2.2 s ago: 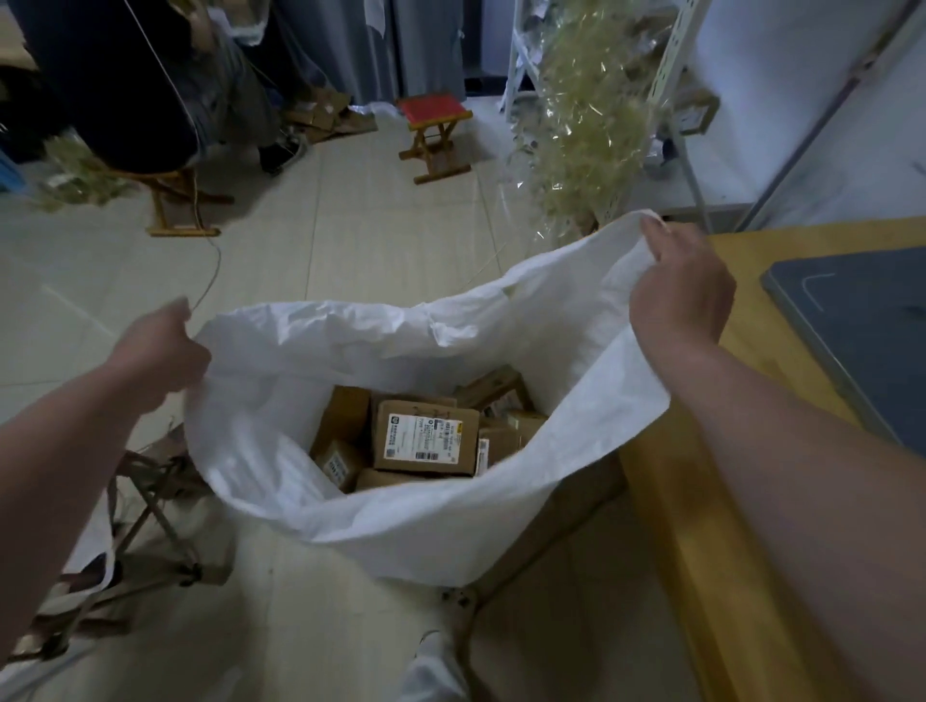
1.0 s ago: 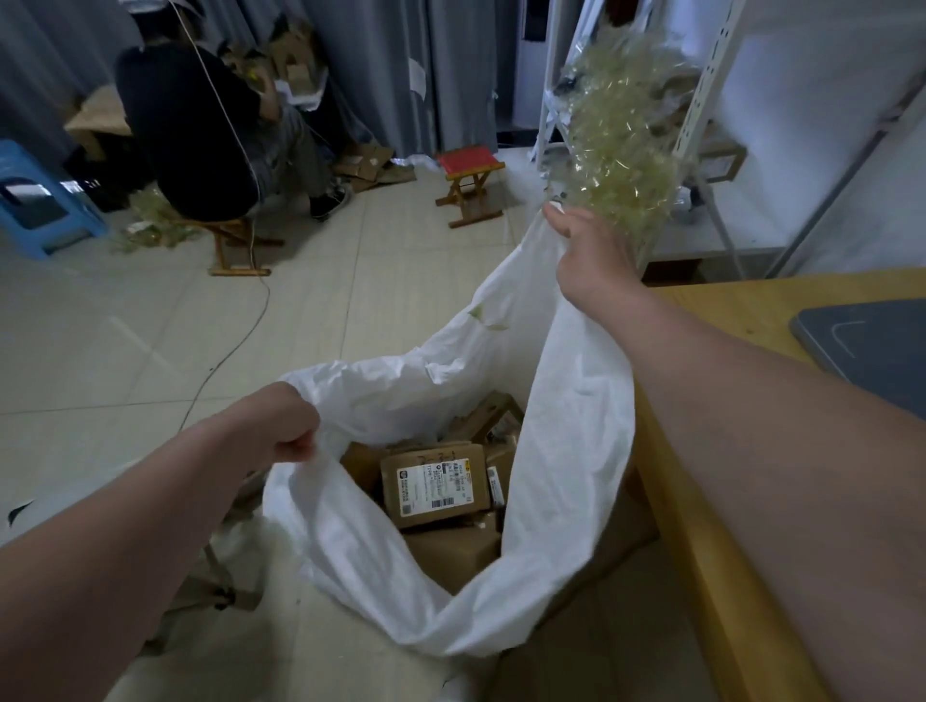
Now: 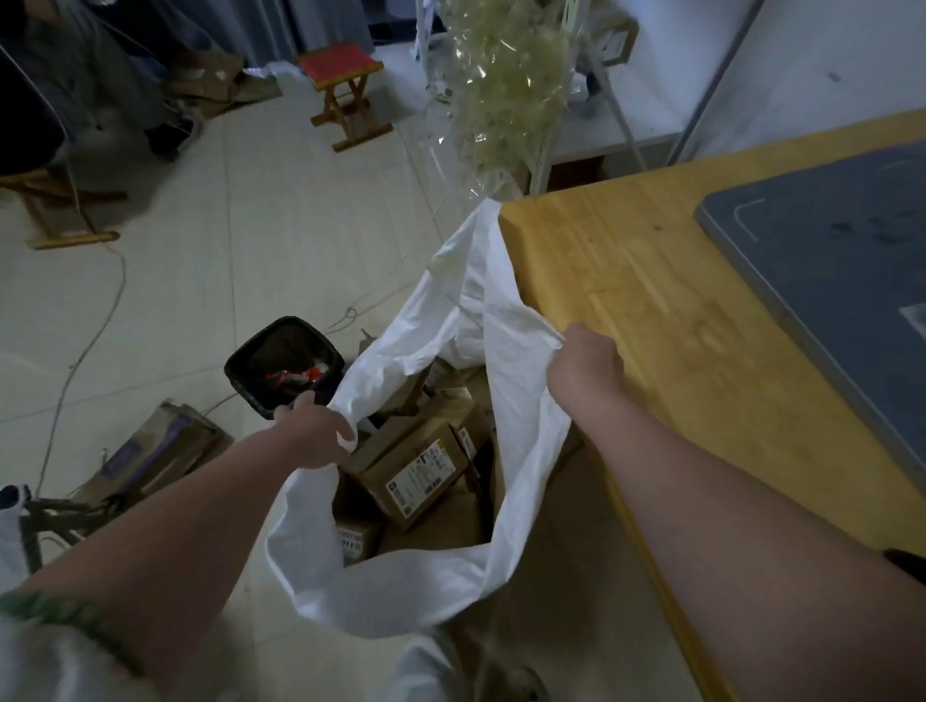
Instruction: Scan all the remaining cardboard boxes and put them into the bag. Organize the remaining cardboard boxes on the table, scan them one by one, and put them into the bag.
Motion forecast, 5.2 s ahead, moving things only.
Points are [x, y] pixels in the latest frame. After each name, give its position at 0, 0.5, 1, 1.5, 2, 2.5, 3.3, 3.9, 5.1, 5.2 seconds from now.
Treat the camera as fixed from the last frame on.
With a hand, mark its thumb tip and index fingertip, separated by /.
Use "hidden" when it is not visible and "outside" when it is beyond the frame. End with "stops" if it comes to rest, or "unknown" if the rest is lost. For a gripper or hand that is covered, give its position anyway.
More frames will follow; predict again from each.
white woven sack: [434, 449] [380, 401] [378, 365] [423, 363] [449, 404] [465, 448] [372, 440] [356, 488] hidden hidden
left hand: [345, 455]/[352, 435] [227, 377]/[230, 361] [165, 324]/[175, 304] [291, 441]/[264, 379] [356, 483]/[332, 410] [371, 541]/[352, 492] [194, 408]/[199, 408] [213, 426]/[224, 426] outside outside
right hand: [575, 350]/[567, 349] [523, 253]/[500, 254] [548, 83]/[524, 71] [606, 232]/[590, 219] [613, 295]/[580, 288] [585, 373]/[566, 330] [487, 273]/[453, 246] [511, 432]/[497, 417] unknown

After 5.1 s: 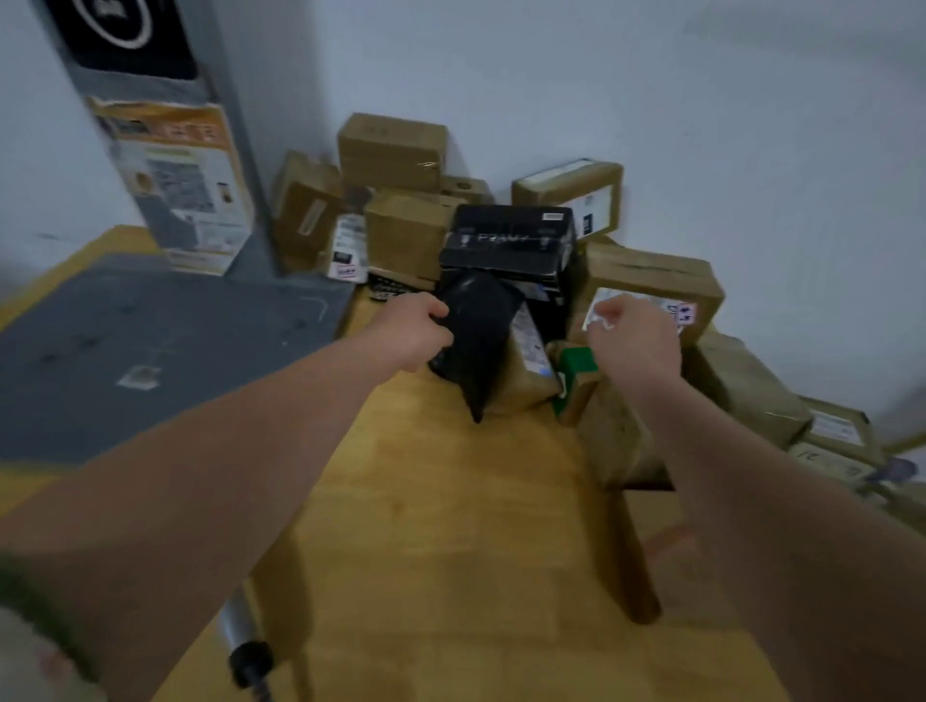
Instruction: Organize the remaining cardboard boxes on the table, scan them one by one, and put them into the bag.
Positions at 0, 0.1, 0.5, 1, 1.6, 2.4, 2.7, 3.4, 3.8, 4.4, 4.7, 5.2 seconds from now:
handheld barcode scanner: [239, 622] [239, 622] [239, 622] [239, 622] [239, 622] [239, 622] [239, 622] [239, 622] [239, 622] [199, 589] [191, 575] outside
black printed box: [506, 258] [506, 258] [525, 248] [484, 285] [359, 360] stops
cardboard box with red-stickered label: [648, 292] [648, 292] [634, 293] [591, 310] [499, 378] [475, 322] stops
cardboard box with yellowish handwritten label: [832, 441] [832, 441] [832, 441] [832, 441] [832, 441] [832, 441] [742, 448] [699, 450] [349, 418] outside outside outside
small taped cardboard box labeled 150: [619, 434] [619, 434] [619, 434] [619, 434] [619, 434] [630, 476] [560, 490] [485, 511] [471, 496] stops
long cardboard box: [745, 388] [745, 388] [745, 388] [745, 388] [745, 388] [720, 408] [552, 419] stops
left hand: [449, 329]/[447, 304] [482, 306]/[467, 275] [529, 289]/[539, 202] [476, 324]/[512, 237] [403, 325]/[442, 307] [621, 489]/[680, 431] [536, 468]/[616, 445] [455, 485]/[541, 420] [358, 409]/[347, 339] outside outside outside
right hand: [598, 320]/[595, 306] [619, 292]/[635, 274] [606, 272]/[653, 256] [579, 272]/[595, 262] [539, 285]/[539, 294] [756, 381]/[749, 396] [673, 424]/[703, 397] [649, 422]/[699, 363] [477, 302]/[503, 270] [177, 609]/[232, 565] [188, 624]/[201, 607] outside/[12, 645]

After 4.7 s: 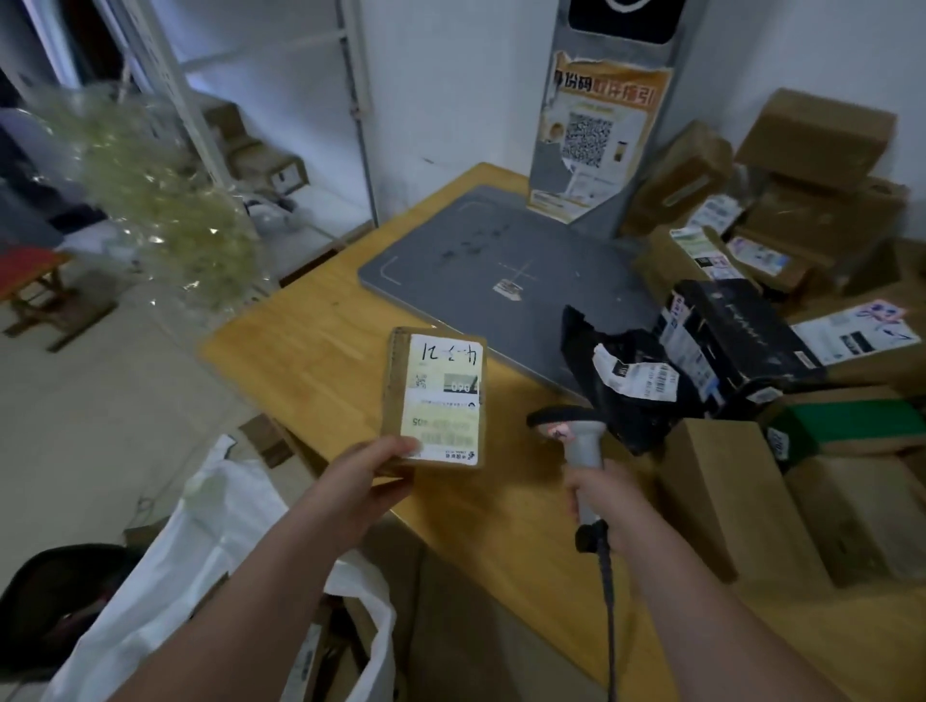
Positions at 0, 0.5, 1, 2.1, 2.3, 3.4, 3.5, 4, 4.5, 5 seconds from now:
handheld barcode scanner: [582, 456] [584, 439] [579, 441] [409, 459] [450, 449] [349, 476] [349, 480] [712, 533] [881, 604] [904, 639]
cardboard box with yellowish handwritten label: [437, 398] [435, 386] [433, 372] [191, 676] [189, 663] [190, 632] [191, 644] hidden hidden hidden
cardboard box with blue-cornered label: [741, 504] [741, 504] [741, 504] [741, 504] [741, 504] [741, 504] [741, 504] [741, 504] [705, 477] [637, 507]
left hand: [418, 445]/[416, 449] [428, 446]/[433, 435] [430, 435]/[428, 430] [184, 639]/[149, 622] [162, 629]/[136, 616] [206, 603]/[194, 573] [210, 596]/[188, 560] [515, 485]/[525, 460] [759, 574]/[702, 487] [622, 559]/[595, 550]
right hand: [563, 489]/[564, 482] [547, 431]/[540, 445] [540, 435]/[538, 455] [389, 453]/[397, 464] [426, 444]/[432, 455] [343, 475]/[354, 487] [343, 479]/[357, 492] [661, 495]/[662, 518] [817, 553]/[789, 542] [796, 568]/[783, 563]

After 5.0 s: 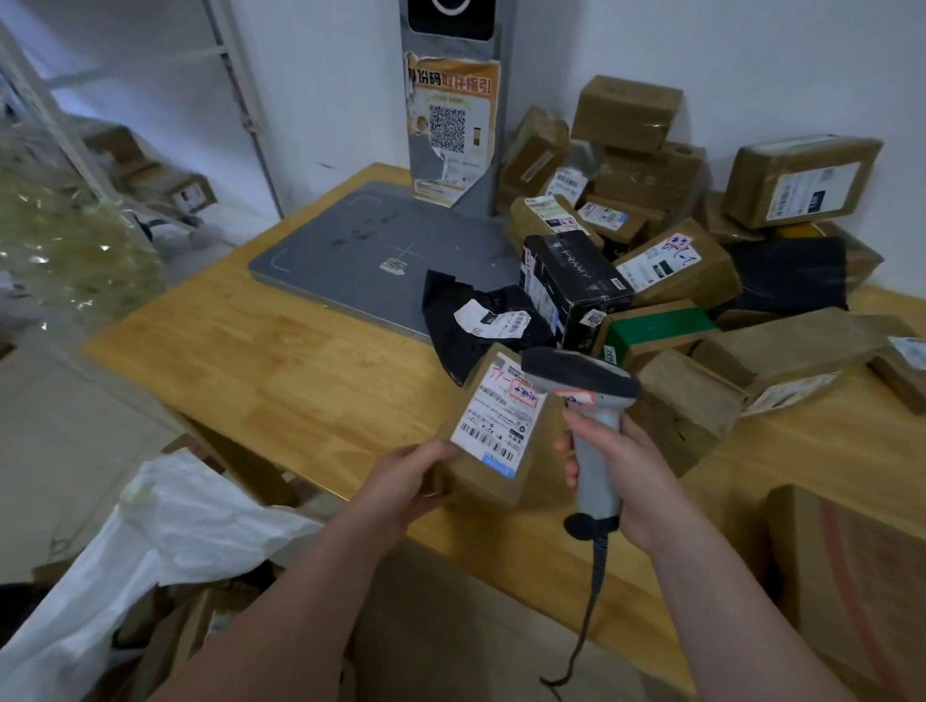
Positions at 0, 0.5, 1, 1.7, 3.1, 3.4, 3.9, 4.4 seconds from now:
handheld barcode scanner: [590, 423] [567, 459] [561, 455] [412, 457] [721, 408] [768, 412] [694, 453] [635, 451]
cardboard box with blue-cornered label: [496, 423] [422, 382] [402, 380] [253, 439] hidden hidden hidden hidden
small taped cardboard box labeled 150: [683, 408] [683, 408] [683, 408] [683, 408] [683, 408] [677, 411] [574, 438] [492, 397]
left hand: [458, 449]/[450, 455] [420, 460]/[411, 441] [410, 452]/[394, 437] [201, 487]/[175, 489] [589, 394]/[587, 362] [678, 379]/[644, 349] [557, 421]/[557, 438] [489, 457]/[471, 418]
right hand: [559, 412]/[557, 414] [520, 452]/[526, 471] [511, 453]/[525, 474] [363, 464]/[377, 475] [687, 381]/[696, 384] [750, 382]/[755, 384] [666, 427]/[649, 427] [595, 431]/[587, 433]

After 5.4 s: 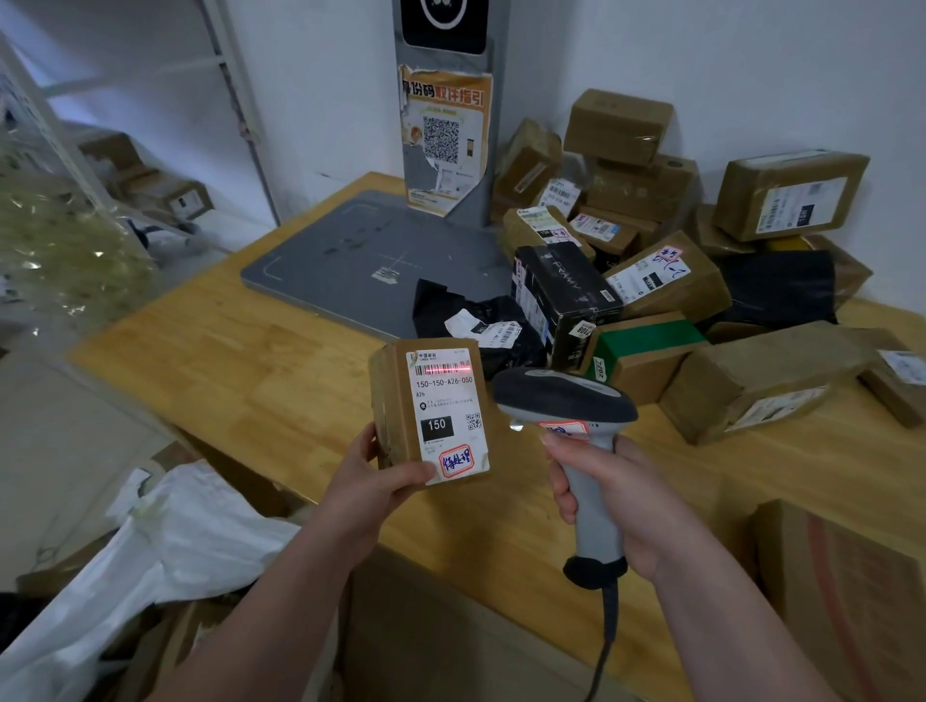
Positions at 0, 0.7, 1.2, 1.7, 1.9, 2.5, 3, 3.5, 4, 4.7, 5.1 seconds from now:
handheld barcode scanner: [582, 452] [396, 447] [285, 534] [401, 480] [530, 460] [917, 627] [783, 581] [699, 513] [699, 511] [656, 505] [644, 503]
small taped cardboard box labeled 150: [430, 410] [202, 494] outside [94, 631] stops
flat cardboard box with red stripe: [846, 601] [846, 601] [846, 601] [846, 601] [846, 601] [846, 601] [680, 509] [602, 468] [571, 470] [517, 428] [493, 428]
left hand: [436, 472]/[402, 417] [225, 529]/[190, 500] [60, 698]/outside [267, 504]/[258, 483] [415, 433]/[412, 416] [715, 549]/[709, 522] [703, 586]/[633, 487] [612, 484]/[562, 478] [522, 472]/[509, 474] [452, 448]/[455, 441] [427, 439]/[431, 427]
right hand: [533, 435]/[549, 464] [346, 451]/[355, 460] [238, 554]/[257, 562] [362, 487]/[374, 502] [492, 451]/[492, 458] [875, 571]/[880, 598] [753, 544]/[737, 547] [678, 481]/[648, 480] [668, 481]/[642, 478] [619, 520]/[631, 519] [612, 525]/[629, 525]

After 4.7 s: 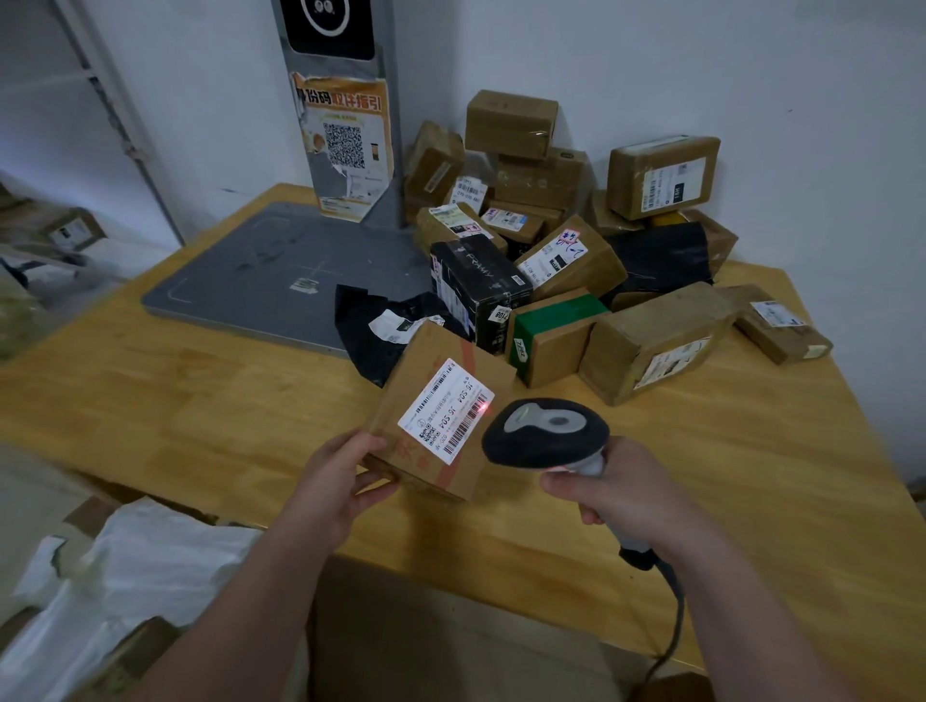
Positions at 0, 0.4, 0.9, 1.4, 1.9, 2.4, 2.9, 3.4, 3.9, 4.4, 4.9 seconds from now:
handheld barcode scanner: [567, 456] [558, 457] [502, 441] [303, 473] [202, 548] [291, 456] [469, 352] [475, 392] [507, 431] [516, 452] [517, 445]
black plastic mailer bag: [391, 327] [391, 327] [391, 327] [391, 327] [391, 327] [391, 327] [394, 329] [385, 430] [409, 451] [457, 468] [452, 487]
flat cardboard box with red stripe: [438, 410] [417, 414] [352, 418] [62, 548] outside outside hidden hidden hidden hidden hidden
left hand: [384, 441]/[387, 434] [358, 436]/[362, 425] [297, 449]/[304, 440] outside outside [148, 525]/[132, 515] [377, 362]/[370, 342] [413, 477]/[423, 478] [405, 428]/[399, 363] [424, 415]/[417, 420] [409, 425]/[400, 419]
right hand: [538, 476]/[548, 473] [533, 482]/[548, 479] [478, 469]/[487, 459] [280, 512]/[291, 500] [189, 593]/[201, 569] [265, 486]/[280, 484] [445, 345]/[448, 345] [449, 387]/[453, 386] [472, 422]/[472, 424] [481, 441]/[483, 445] [485, 439]/[487, 438]

